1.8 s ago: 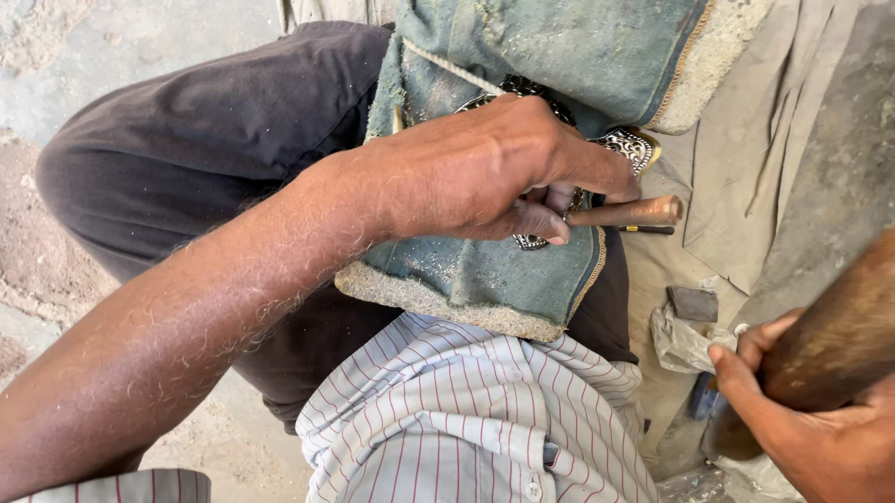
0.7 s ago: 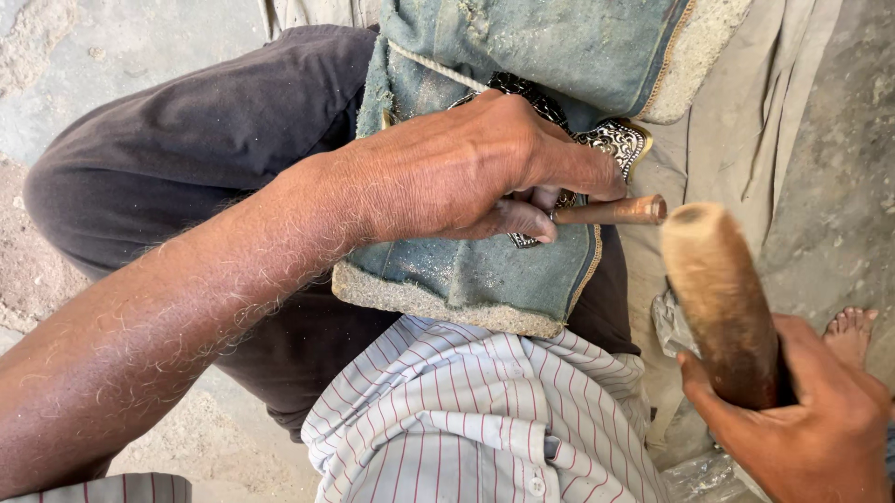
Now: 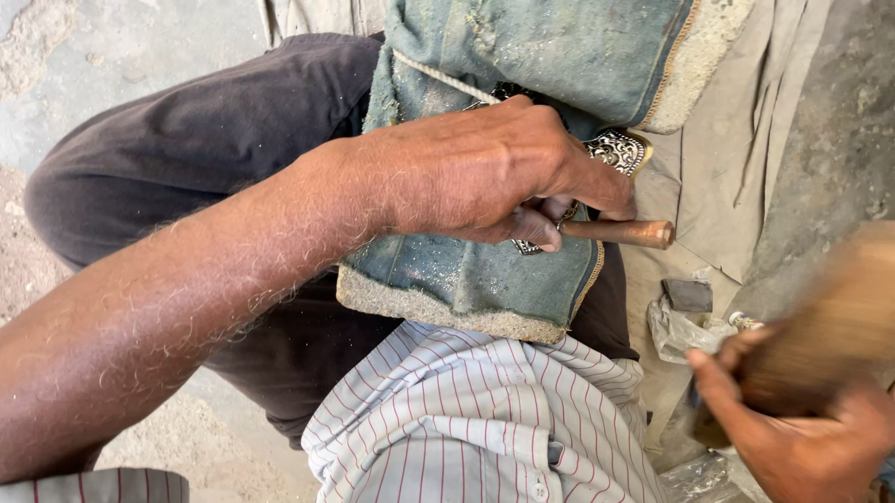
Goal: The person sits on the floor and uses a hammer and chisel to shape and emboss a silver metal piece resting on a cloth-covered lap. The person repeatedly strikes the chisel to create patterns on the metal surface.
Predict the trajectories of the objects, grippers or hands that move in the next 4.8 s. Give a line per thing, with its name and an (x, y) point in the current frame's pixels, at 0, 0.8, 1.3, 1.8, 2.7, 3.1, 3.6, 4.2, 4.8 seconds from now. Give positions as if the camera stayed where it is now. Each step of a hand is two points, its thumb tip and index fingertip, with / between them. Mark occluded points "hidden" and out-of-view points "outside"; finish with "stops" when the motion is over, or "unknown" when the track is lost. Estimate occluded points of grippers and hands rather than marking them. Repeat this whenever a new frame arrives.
copper-coloured metal chisel: (617, 232) (611, 242) (611, 245) (648, 154) (518, 134) (555, 156) (570, 166) (560, 157) (570, 165)
wooden mallet stick: (818, 333) (713, 327) (797, 373) (782, 400) (737, 289) (762, 164) (714, 185) (745, 285) (753, 287)
left hand: (549, 255)/(633, 213) (548, 259)/(630, 226) (543, 257)/(617, 234) (546, 208)/(625, 160) (504, 192)/(513, 124) (529, 205)/(546, 136) (543, 225)/(565, 144) (535, 223)/(552, 138) (538, 227)/(556, 150)
right hand: (695, 357)/(735, 355) (691, 366)/(723, 370) (675, 354)/(722, 344) (683, 373)/(702, 363) (675, 290)/(706, 272) (710, 238)/(723, 231) (703, 245)/(716, 240) (710, 237)/(721, 232) (721, 234)/(730, 230)

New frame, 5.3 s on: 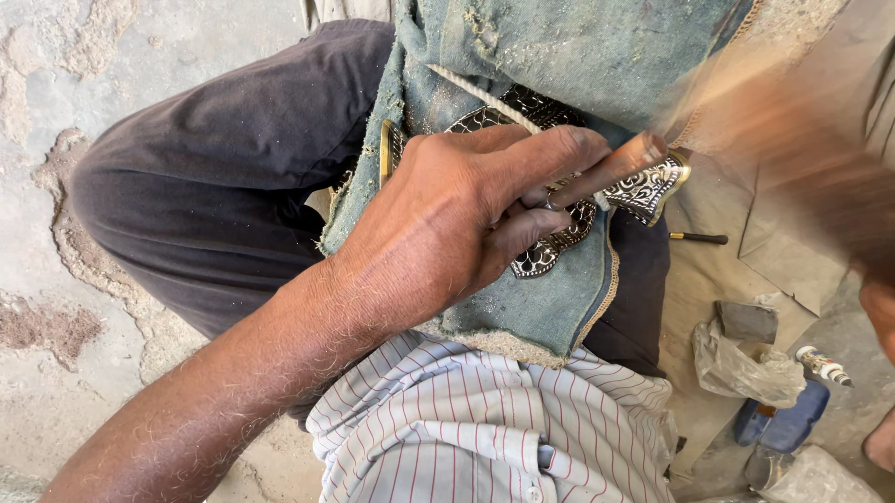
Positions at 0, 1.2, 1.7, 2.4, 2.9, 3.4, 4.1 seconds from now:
copper-coloured metal chisel: (607, 173) (621, 190) (626, 201) (622, 157) (623, 112) (657, 163) (668, 198)
wooden mallet stick: (818, 168) hidden (841, 202) outside (894, 313) (834, 343) (852, 365)
left hand: (565, 233)/(596, 139) (575, 241)/(612, 156) (574, 248)/(631, 159) (591, 220)/(617, 132) (606, 206)/(644, 102) (604, 205)/(690, 138) (593, 239)/(699, 178)
right hand: (827, 246)/(839, 242) (849, 264)/(858, 259) (853, 282)/(859, 278) (878, 253)/(880, 248) outside (771, 329)/(842, 284) (735, 367)/(771, 352)

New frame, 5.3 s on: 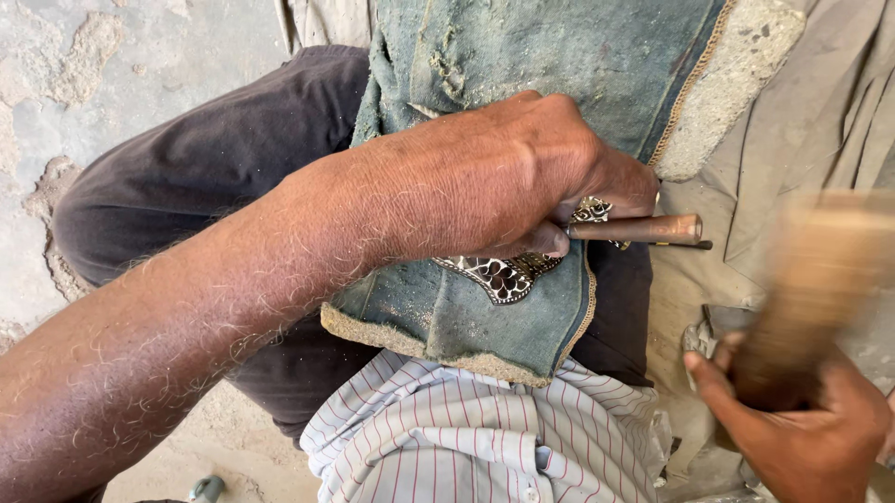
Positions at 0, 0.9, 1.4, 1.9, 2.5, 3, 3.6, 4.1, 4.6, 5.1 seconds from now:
copper-coloured metal chisel: (633, 229) (636, 230) (623, 204) (625, 211) (621, 217) (624, 221) (626, 213) (627, 211) (621, 207) (643, 193)
wooden mallet stick: (804, 307) (819, 360) (815, 399) (842, 298) (790, 296) (814, 371) (831, 355) (836, 304) (828, 367) (799, 347)
left hand: (567, 260)/(666, 204) (565, 260)/(659, 207) (555, 253)/(637, 188) (561, 257)/(656, 188) (554, 261)/(669, 196) (553, 256)/(655, 198) (557, 250)/(655, 189) (565, 253)/(666, 183) (562, 241)/(641, 178) (586, 236)/(636, 190)
right hand: (702, 361)/(736, 355) (706, 373)/(737, 368) (723, 360)/(751, 347) (731, 357)/(761, 347) (720, 358)/(745, 341) (791, 341)/(771, 335) (741, 345)/(763, 354) (729, 364)/(757, 358) (748, 369)/(761, 337) (735, 353)/(786, 299)

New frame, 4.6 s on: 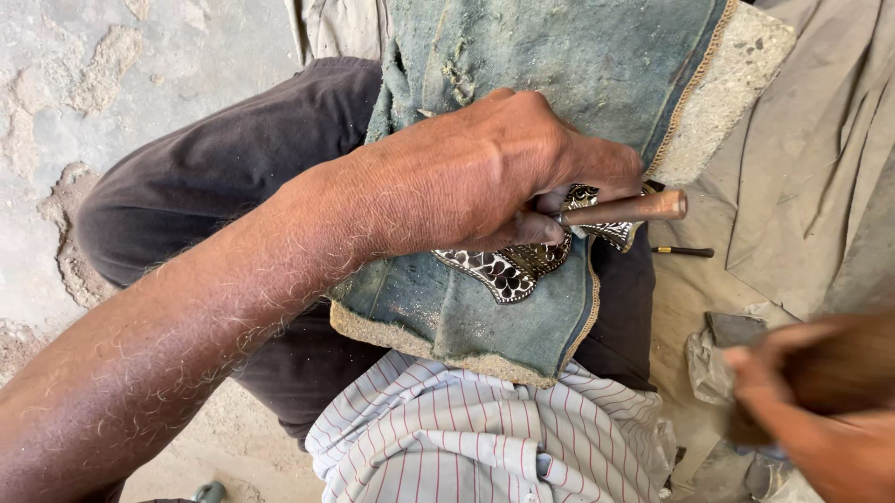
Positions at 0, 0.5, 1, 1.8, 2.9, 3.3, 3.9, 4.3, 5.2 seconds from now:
copper-coloured metal chisel: (624, 211) (645, 198) (640, 226) (634, 234) (629, 226) (623, 227) (626, 232) (625, 237) (599, 192)
wooden mallet stick: (832, 374) (801, 353) (815, 300) (798, 294) (793, 325) (803, 284) (796, 338) (800, 292) (813, 209)
left hand: (567, 245)/(643, 183) (591, 241)/(639, 195) (591, 240)/(646, 204) (579, 255)/(647, 210) (564, 248)/(642, 196) (563, 255)/(628, 205) (569, 259)/(635, 209) (571, 267)/(651, 217) (561, 233)/(601, 169)
right hand: (752, 377)/(765, 345) (739, 359)/(788, 306) (727, 348)/(753, 329) (706, 342)/(741, 321) (713, 339)/(738, 313) (712, 338)/(733, 310) (714, 337)/(746, 316) (718, 347)/(748, 324) (750, 290)/(748, 291)

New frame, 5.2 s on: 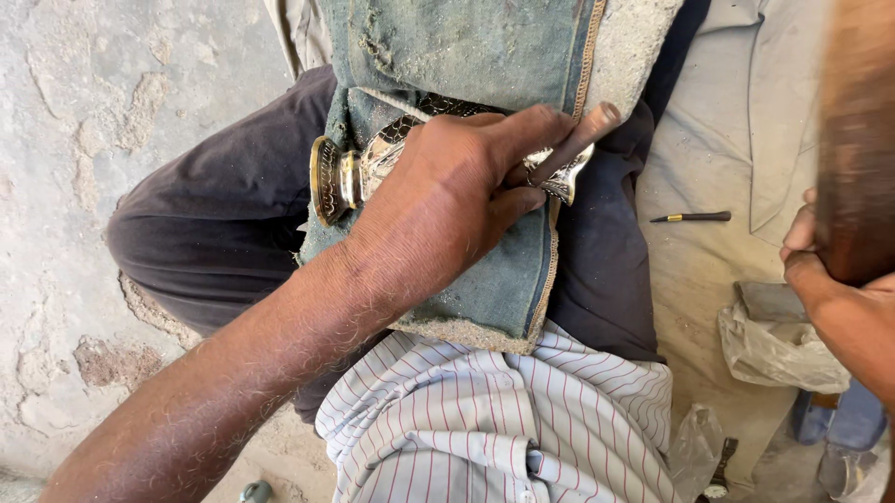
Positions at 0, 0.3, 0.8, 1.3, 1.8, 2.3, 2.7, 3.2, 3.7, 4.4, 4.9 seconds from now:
copper-coloured metal chisel: (573, 145) (571, 144) (573, 145) (572, 149) (570, 155) stops
wooden mallet stick: (860, 147) (776, 146) (782, 139) (813, 145) (755, 159) (847, 182) (843, 168) (839, 212) (776, 180) (853, 214) (845, 245)
left hand: (543, 194)/(570, 120) (538, 194)/(567, 119) (537, 197)/(565, 130) (534, 199)/(567, 131) (533, 200)/(558, 140) (529, 199)/(559, 133) (539, 197)/(560, 135) (534, 209)/(563, 136) (533, 197)/(554, 152) (529, 197)/(548, 145) (527, 209)/(556, 143)
right hand: (796, 249)/(792, 250) (787, 230)/(797, 183) (775, 249)/(777, 209) (770, 256)/(783, 215) (770, 246)/(783, 223) (778, 262)/(788, 235) (760, 240)/(780, 193) (764, 252)/(770, 255) (768, 246)/(785, 211) (780, 240)/(788, 240) (773, 237)/(805, 209)

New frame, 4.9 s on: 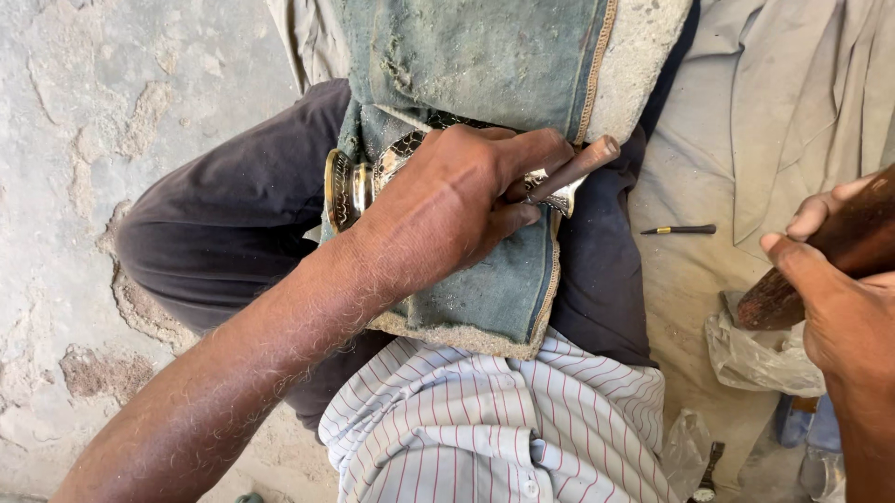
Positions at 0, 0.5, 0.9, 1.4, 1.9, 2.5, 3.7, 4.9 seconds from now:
copper-coloured metal chisel: (573, 169) (581, 235) (291, 137) (383, 57) (386, 52) (400, 158) (475, 127) (383, 247)
wooden mallet stick: (828, 251) (837, 269) (660, 309) hidden hidden hidden hidden hidden
engraved metal vase: (447, 175) (447, 175) (447, 175) (447, 175) (452, 162) (453, 218) (479, 212) (417, 282)
white cord: (403, 117) (403, 117) (403, 117) (476, 100) (485, 84) (500, 166) (542, 183) (485, 216)
left hand: (535, 215)/(565, 154) (579, 222)/(625, 164) (333, 154)/(319, 138) (383, 76)/(386, 64) (405, 62)/(389, 36) (413, 168)/(397, 110) (532, 133)/(450, 140) (421, 237)/(414, 188)
right hand: (762, 244)/(791, 218) (750, 288)/(784, 260) (646, 322)/(658, 292) (607, 184)/(615, 155) (575, 143)/(574, 127) (625, 200)/(631, 176) (642, 222)/(649, 201) (586, 250)/(598, 205)

